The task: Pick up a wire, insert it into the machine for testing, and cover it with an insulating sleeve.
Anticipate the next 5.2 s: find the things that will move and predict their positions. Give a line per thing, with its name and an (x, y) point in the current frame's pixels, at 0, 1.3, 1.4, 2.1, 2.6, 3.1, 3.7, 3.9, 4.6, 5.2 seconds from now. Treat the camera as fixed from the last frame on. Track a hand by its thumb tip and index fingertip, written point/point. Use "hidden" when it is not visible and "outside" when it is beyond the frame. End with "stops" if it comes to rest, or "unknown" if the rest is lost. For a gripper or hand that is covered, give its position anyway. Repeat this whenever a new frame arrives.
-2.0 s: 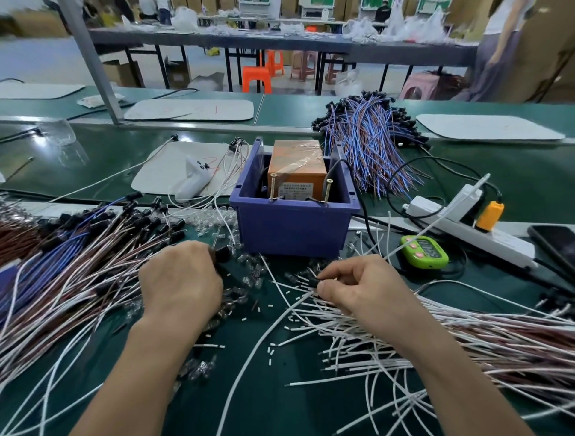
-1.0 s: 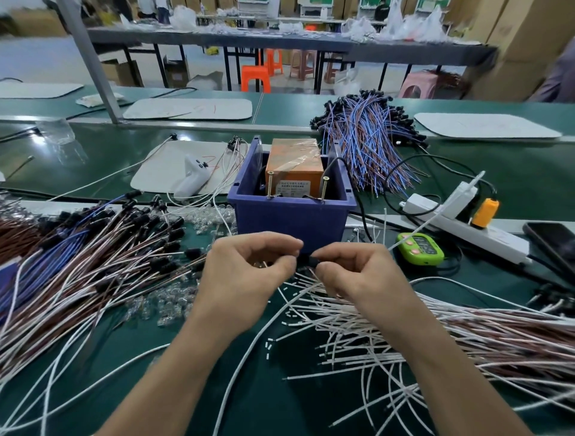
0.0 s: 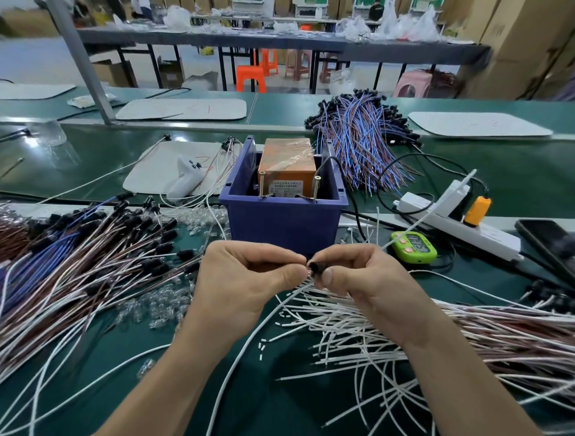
white and brown wire with black socket: (315, 268) (334, 268) (337, 269) (331, 279) (327, 282) (320, 273) (323, 265) (334, 258) (342, 269) (335, 265)
small clear bulb: (307, 270) (318, 268) (326, 272) hidden hidden hidden (316, 265) (320, 265) (330, 269) (323, 267)
left hand: (313, 273)/(307, 255) (320, 273)/(321, 250) (325, 278)/(325, 255) (319, 285)/(325, 271) (317, 284)/(321, 279) (308, 275)/(315, 263) (313, 269)/(315, 257) (318, 270)/(316, 251) (331, 269)/(326, 254) (324, 268)/(317, 251)
right hand: (317, 285)/(307, 266) (337, 268)/(322, 272) (340, 269)/(325, 271) (335, 279)/(316, 278) (325, 277)/(314, 284) (323, 265)/(313, 281) (328, 262)/(316, 267) (343, 263)/(322, 255) (343, 279)/(331, 261) (329, 283)/(326, 257)

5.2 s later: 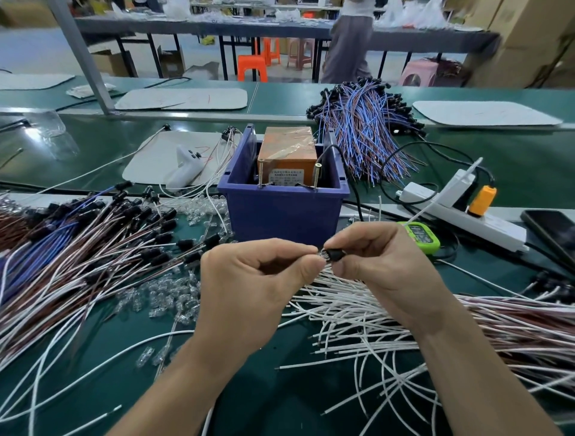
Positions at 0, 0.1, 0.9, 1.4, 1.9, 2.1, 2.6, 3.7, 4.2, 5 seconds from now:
white and brown wire with black socket: (335, 254) (337, 255) (322, 265) (311, 222) (322, 213) (342, 214) (331, 253) (277, 182) (273, 274) (274, 265)
small clear bulb: (323, 255) (325, 256) (312, 261) (300, 219) hidden hidden hidden hidden hidden hidden
left hand: (324, 257)/(317, 239) (324, 257)/(319, 240) (321, 277)/(312, 262) (310, 231)/(309, 224) (324, 243)/(333, 240) (290, 238)/(302, 232) (289, 237)/(290, 241) (181, 188)/(190, 186) (236, 211)/(258, 201) (249, 197)/(247, 210)
right hand: (329, 272)/(326, 246) (329, 272)/(326, 246) (318, 281)/(312, 254) (301, 238)/(301, 214) (327, 178)/(326, 157) (396, 180)/(400, 162) (403, 233)/(396, 226) (338, 205)/(326, 205) (334, 172)/(329, 177) (336, 169)/(339, 190)

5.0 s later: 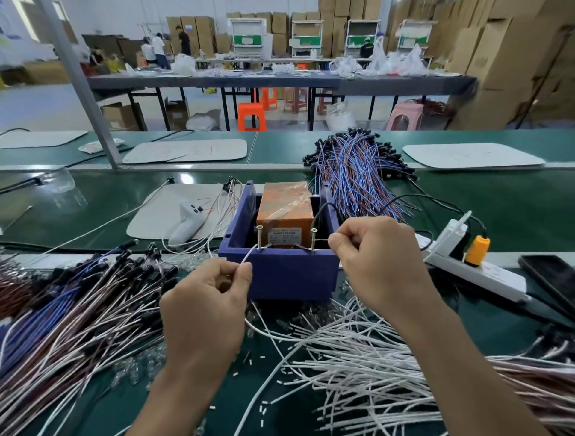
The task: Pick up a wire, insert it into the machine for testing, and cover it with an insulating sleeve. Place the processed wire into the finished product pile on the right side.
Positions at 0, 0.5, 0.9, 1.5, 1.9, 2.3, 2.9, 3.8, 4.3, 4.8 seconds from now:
white and brown wire with black socket: (274, 334) (275, 335) (274, 333) (235, 311) (273, 282) (207, 196) (139, 100) (226, 203) stops
left hand: (248, 262)/(246, 275) (250, 261)/(250, 273) (247, 256)/(245, 272) (172, 225)/(177, 238) (217, 242)/(243, 217) (113, 224)/(132, 219) (108, 72)/(119, 77) (194, 195)/(187, 188) (112, 255)/(120, 250) (98, 350)/(104, 332)
right hand: (331, 232)/(335, 252) (330, 232)/(334, 253) (332, 232)/(341, 256) (231, 377)/(254, 355) (238, 182)/(215, 200) (250, 114)/(229, 114) (144, 95)/(118, 66) (233, 152)/(230, 157) (138, 231)/(140, 241) (136, 311)/(121, 318)

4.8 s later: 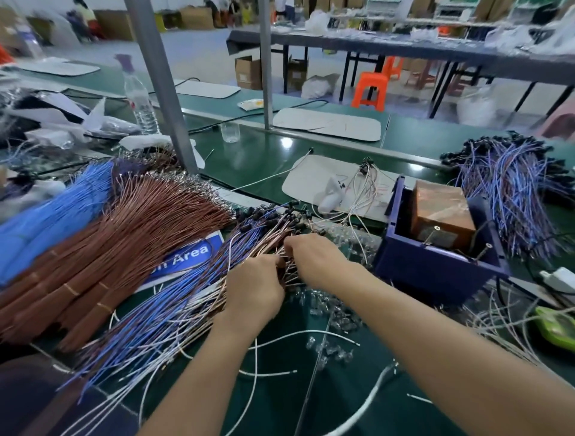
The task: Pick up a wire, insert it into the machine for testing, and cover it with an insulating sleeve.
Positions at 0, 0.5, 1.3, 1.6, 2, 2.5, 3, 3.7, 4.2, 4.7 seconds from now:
white and brown wire with black socket: hidden (291, 256) (435, 308) (447, 313) (474, 329) (437, 320) (429, 308) (425, 320) (431, 312) (436, 344)
left hand: (282, 275)/(284, 264) (280, 261)/(276, 251) (366, 303)/(370, 311) (449, 325)/(432, 331) (407, 311)/(408, 313) (334, 274)/(336, 273) (322, 247)/(332, 259) (345, 307)/(357, 274) (355, 263)/(368, 275) (383, 276)/(396, 275)
right hand: (307, 258)/(297, 259) (317, 254)/(309, 265) (466, 291)/(459, 306) (459, 330)/(447, 340) (529, 324)/(524, 346) (533, 338)/(527, 360) (502, 341)/(504, 359) (511, 332)/(505, 346) (496, 336)/(491, 350) (525, 301)/(524, 310)

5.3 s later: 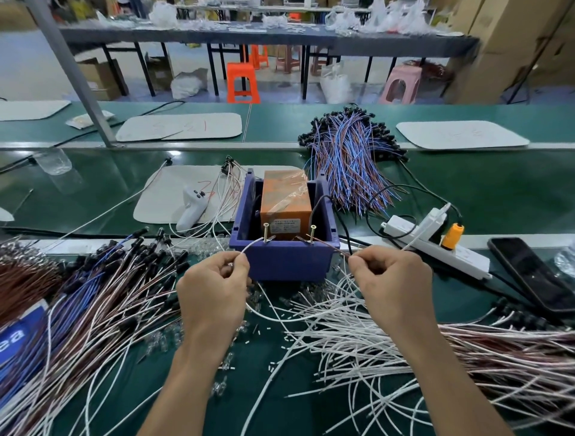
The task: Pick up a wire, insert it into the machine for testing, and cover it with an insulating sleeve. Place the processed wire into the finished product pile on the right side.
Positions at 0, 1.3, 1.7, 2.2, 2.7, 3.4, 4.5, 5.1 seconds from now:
white and brown wire with black socket: (296, 319) (291, 313) (346, 290) (340, 306) (295, 328) (284, 315) (281, 313) (338, 370)
left hand: (243, 254)/(251, 261) (196, 222)/(219, 228) (322, 305)/(335, 301) (294, 304)/(302, 317) (286, 305)/(272, 342) (294, 283)/(274, 328) (276, 294)/(256, 334) (295, 290)/(294, 283)
right hand: (350, 257)/(349, 268) (308, 330)/(318, 332) (407, 231)/(399, 246) (406, 306)/(397, 334) (286, 335)/(276, 329) (281, 313)/(279, 334) (272, 323)/(277, 346) (331, 386)/(338, 395)

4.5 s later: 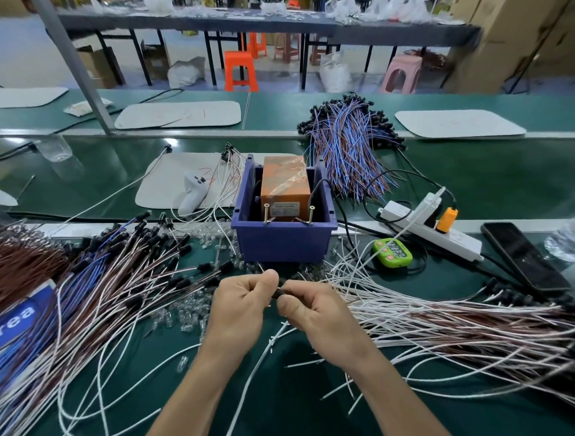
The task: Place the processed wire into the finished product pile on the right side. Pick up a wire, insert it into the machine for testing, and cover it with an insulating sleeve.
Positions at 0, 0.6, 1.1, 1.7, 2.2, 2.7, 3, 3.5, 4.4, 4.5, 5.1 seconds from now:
white and brown wire with black socket: (281, 288) (335, 331) (336, 319) (329, 327) (316, 334) (313, 314) (307, 296) (305, 301) (301, 273) stops
left hand: (277, 269)/(258, 308) (294, 271)/(293, 264) (295, 272)/(300, 262) (286, 287)/(309, 271) (287, 297)/(317, 267) (211, 283)/(227, 262) (230, 286)/(240, 269) (241, 272)/(248, 268) (261, 276)/(273, 262) (273, 273)/(288, 261) (261, 265)/(269, 259)
right hand: (273, 296)/(278, 317) (329, 344)/(334, 354) (330, 323)/(341, 329) (323, 333)/(337, 336) (308, 342)/(323, 347) (308, 321)/(319, 330) (300, 304)/(299, 308) (298, 311)/(298, 316) (301, 275)/(297, 284) (299, 278)/(297, 285) (303, 281)/(300, 287)

